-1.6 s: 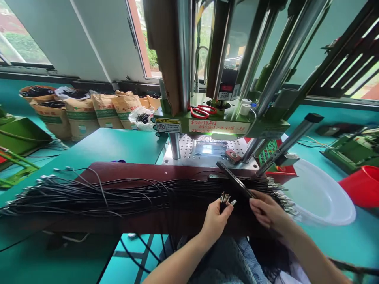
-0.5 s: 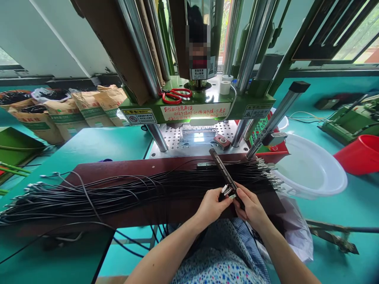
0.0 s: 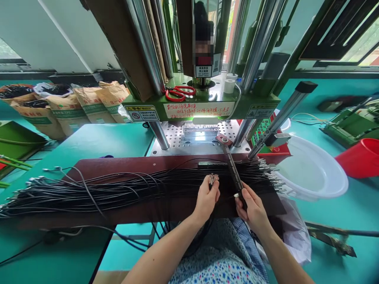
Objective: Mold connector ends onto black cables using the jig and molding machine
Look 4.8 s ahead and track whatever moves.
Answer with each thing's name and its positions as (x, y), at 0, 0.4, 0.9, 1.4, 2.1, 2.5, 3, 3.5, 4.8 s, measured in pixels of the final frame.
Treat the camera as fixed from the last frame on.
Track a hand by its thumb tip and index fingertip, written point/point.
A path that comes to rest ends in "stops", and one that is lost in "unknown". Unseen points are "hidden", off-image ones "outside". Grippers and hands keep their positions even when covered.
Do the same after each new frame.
long dark metal jig bar: (235, 176) (227, 176) (228, 173) (224, 176) (225, 177) (222, 179) (219, 180) (224, 177) (220, 181)
bunch of black cables with metal connectors: (211, 184) (219, 188) (202, 179) (214, 184) (203, 180) (206, 182) (204, 183) (196, 183) (208, 191)
left hand: (222, 181)/(222, 186) (233, 190)/(225, 195) (214, 177)/(213, 181) (227, 183)/(220, 189) (211, 175)/(209, 181) (218, 179)/(216, 186) (216, 180)/(213, 188) (197, 171)/(199, 176) (197, 170)/(201, 179)
right hand: (241, 189)/(236, 179) (238, 191)/(231, 180) (238, 190)/(233, 179) (236, 191)/(230, 180) (236, 190)/(230, 180) (235, 192)/(228, 182) (231, 194)/(226, 184) (236, 192)/(231, 182) (233, 194)/(227, 185)

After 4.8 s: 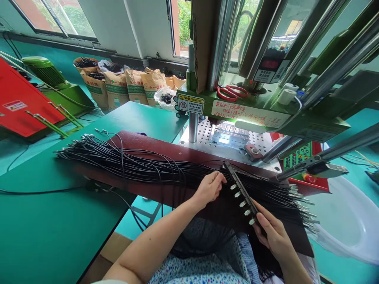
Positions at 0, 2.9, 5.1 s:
bunch of black cables with metal connectors: (230, 199) (235, 156) (233, 161)
right hand: (257, 212)/(249, 199) (241, 139)/(242, 141) (236, 137)/(232, 137)

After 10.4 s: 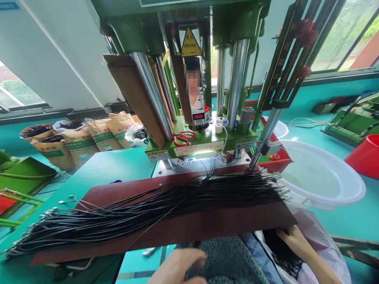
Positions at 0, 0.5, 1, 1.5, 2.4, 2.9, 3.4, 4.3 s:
bunch of black cables with metal connectors: hidden hidden hidden (241, 177) (239, 163) (236, 159) (244, 186) (244, 235)
left hand: (209, 272)/(212, 243) (242, 194)/(232, 177) (239, 194)/(236, 186) (238, 178)/(237, 177) (235, 171)/(233, 175) (231, 169)/(229, 174) (239, 196)/(232, 201) (251, 222)/(252, 232)
right hand: (277, 227)/(268, 218) (290, 231)/(286, 213) (289, 229)/(282, 214) (305, 229)/(298, 215) (241, 206)/(237, 191) (237, 191)/(232, 181) (258, 170)/(247, 164) (235, 202)/(221, 200)

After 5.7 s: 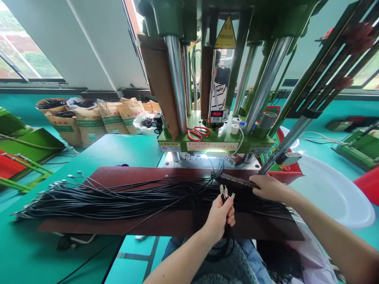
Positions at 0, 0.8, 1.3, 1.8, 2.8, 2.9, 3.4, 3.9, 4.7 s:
long dark metal jig bar: (238, 181) (254, 195) (261, 194) (251, 196) (248, 195) (247, 194) (244, 195) (247, 195) (247, 197)
bunch of black cables with metal connectors: (226, 204) (249, 209) (231, 198) (245, 213) (235, 203) (239, 204) (235, 201) (233, 197) (220, 194)
left hand: (234, 196)/(231, 201) (263, 215)/(254, 216) (241, 197)/(242, 199) (249, 214)/(249, 218) (244, 200)/(238, 205) (251, 205)/(243, 209) (252, 202)/(240, 207) (239, 192)/(235, 199) (227, 184)/(226, 192)
right hand: (255, 187)/(253, 187) (263, 207)/(253, 200) (270, 208)/(262, 197) (262, 209)/(254, 199) (262, 211)/(253, 200) stops

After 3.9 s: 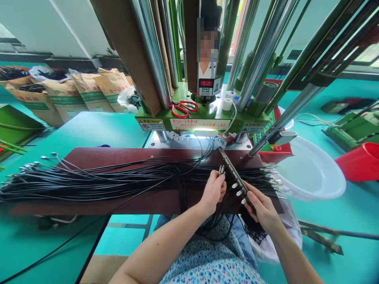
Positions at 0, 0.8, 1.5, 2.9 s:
long dark metal jig bar: (235, 175) (235, 176) (232, 180) (225, 180)
bunch of black cables with metal connectors: (220, 177) (207, 174) (217, 190) (216, 197)
left hand: (227, 172)/(222, 179) (215, 164)/(214, 172) (224, 177)/(219, 187) (214, 169)/(210, 181)
right hand: (247, 191)/(240, 180) (246, 191)/(240, 181) (245, 193)/(238, 185) (240, 196)/(234, 185)

